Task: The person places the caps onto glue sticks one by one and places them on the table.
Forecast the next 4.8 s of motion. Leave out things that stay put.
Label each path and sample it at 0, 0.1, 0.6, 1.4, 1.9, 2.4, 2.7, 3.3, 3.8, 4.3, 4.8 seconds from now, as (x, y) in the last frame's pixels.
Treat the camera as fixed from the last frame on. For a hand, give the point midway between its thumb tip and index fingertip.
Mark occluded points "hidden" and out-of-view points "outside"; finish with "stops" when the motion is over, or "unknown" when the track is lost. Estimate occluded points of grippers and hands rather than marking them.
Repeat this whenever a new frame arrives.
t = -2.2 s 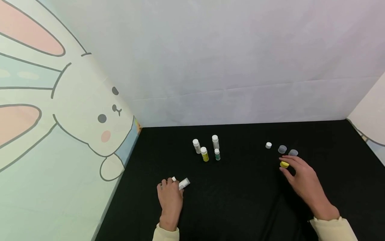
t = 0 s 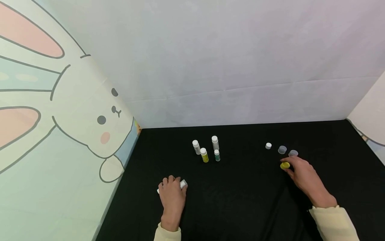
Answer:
yellow cap: (285, 165) (285, 165) (283, 166) (276, 166) (269, 166) (262, 167) (258, 169) (250, 172) (245, 175) stops
left hand: (183, 186) (184, 184) (190, 177) (195, 170) (198, 166) (201, 164) (203, 163) (204, 160) stops
right hand: (286, 168) (287, 169) (286, 169) (278, 168) (269, 169) (263, 170) (259, 171) (250, 176) (245, 178) stops

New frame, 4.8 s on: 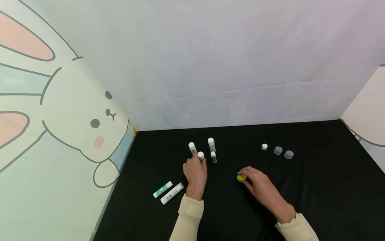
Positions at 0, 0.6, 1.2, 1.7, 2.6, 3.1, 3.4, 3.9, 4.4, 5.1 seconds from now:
yellow cap: (242, 177) (240, 178) (237, 177) (235, 176) (231, 176) (231, 177) (231, 177) (231, 178) stops
yellow glue stick: (201, 159) (203, 161) (205, 166) (208, 169) (213, 174) (215, 175) (216, 175) (217, 177) (219, 178) (221, 179)
left hand: (202, 161) (204, 162) (208, 167) (211, 170) (218, 176) (221, 178) (222, 178) (223, 179) (224, 180) (228, 181)
right hand: (242, 181) (240, 181) (237, 179) (236, 180) (233, 182) (232, 182) stops

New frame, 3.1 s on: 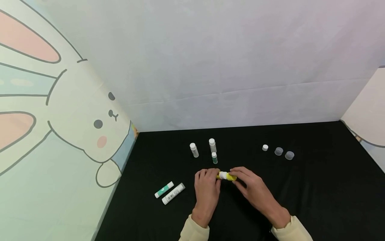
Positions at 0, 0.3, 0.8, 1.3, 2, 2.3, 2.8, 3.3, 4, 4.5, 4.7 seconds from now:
yellow cap: (232, 177) (232, 177) (232, 177) (231, 179) (233, 180) (234, 181) (233, 181) (233, 181) (232, 182) stops
yellow glue stick: (216, 175) (216, 175) (218, 177) (220, 178) (222, 179) (223, 179) (224, 180) stops
left hand: (222, 178) (222, 178) (224, 179) (225, 180) (229, 181) (229, 181) (230, 182) (231, 183) stops

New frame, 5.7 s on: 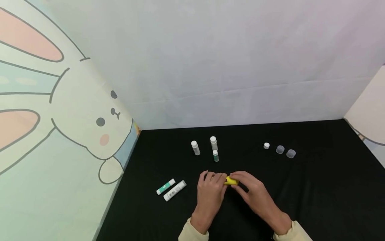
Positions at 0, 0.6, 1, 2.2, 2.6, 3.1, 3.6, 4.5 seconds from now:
yellow cap: (233, 181) (223, 181) (217, 182) (204, 185) (201, 186) (198, 186) (195, 189) (194, 191)
yellow glue stick: (223, 181) (213, 182) (206, 184) (195, 189) (192, 191) (189, 192) (187, 195) (186, 196)
left hand: (228, 182) (219, 184) (212, 187) (200, 192) (197, 193) (194, 195) (192, 198) (189, 201)
right hand: (232, 186) (230, 187) (231, 187) (248, 177) (256, 173) (267, 166) (277, 164) (288, 160)

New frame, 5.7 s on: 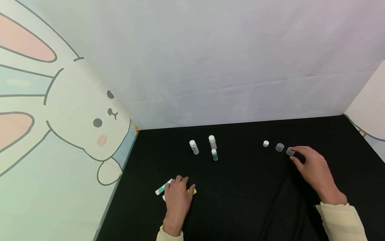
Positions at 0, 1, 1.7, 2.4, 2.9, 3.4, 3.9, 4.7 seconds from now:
left hand: (191, 186) (192, 162) (191, 153) (193, 148) (193, 147) stops

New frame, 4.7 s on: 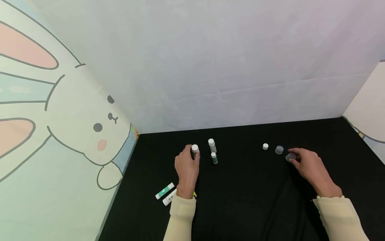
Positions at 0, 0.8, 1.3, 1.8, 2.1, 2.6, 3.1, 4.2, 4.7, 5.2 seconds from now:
gray-white glue stick: (195, 152) (197, 158) (200, 163) (204, 167) (206, 169) (210, 173) (213, 174) (216, 177) stops
clear plastic cap: (291, 157) (286, 159) (277, 160) (264, 163) (254, 166) (245, 170) (239, 173) (231, 179) (230, 180) hidden
left hand: (196, 151) (198, 157) (202, 162) (207, 167) (210, 169) (215, 174) (219, 175) (222, 179) stops
right hand: (293, 157) (288, 160) (279, 162) (264, 166) (256, 170) (247, 175) (242, 178) (233, 184) (232, 184) unknown

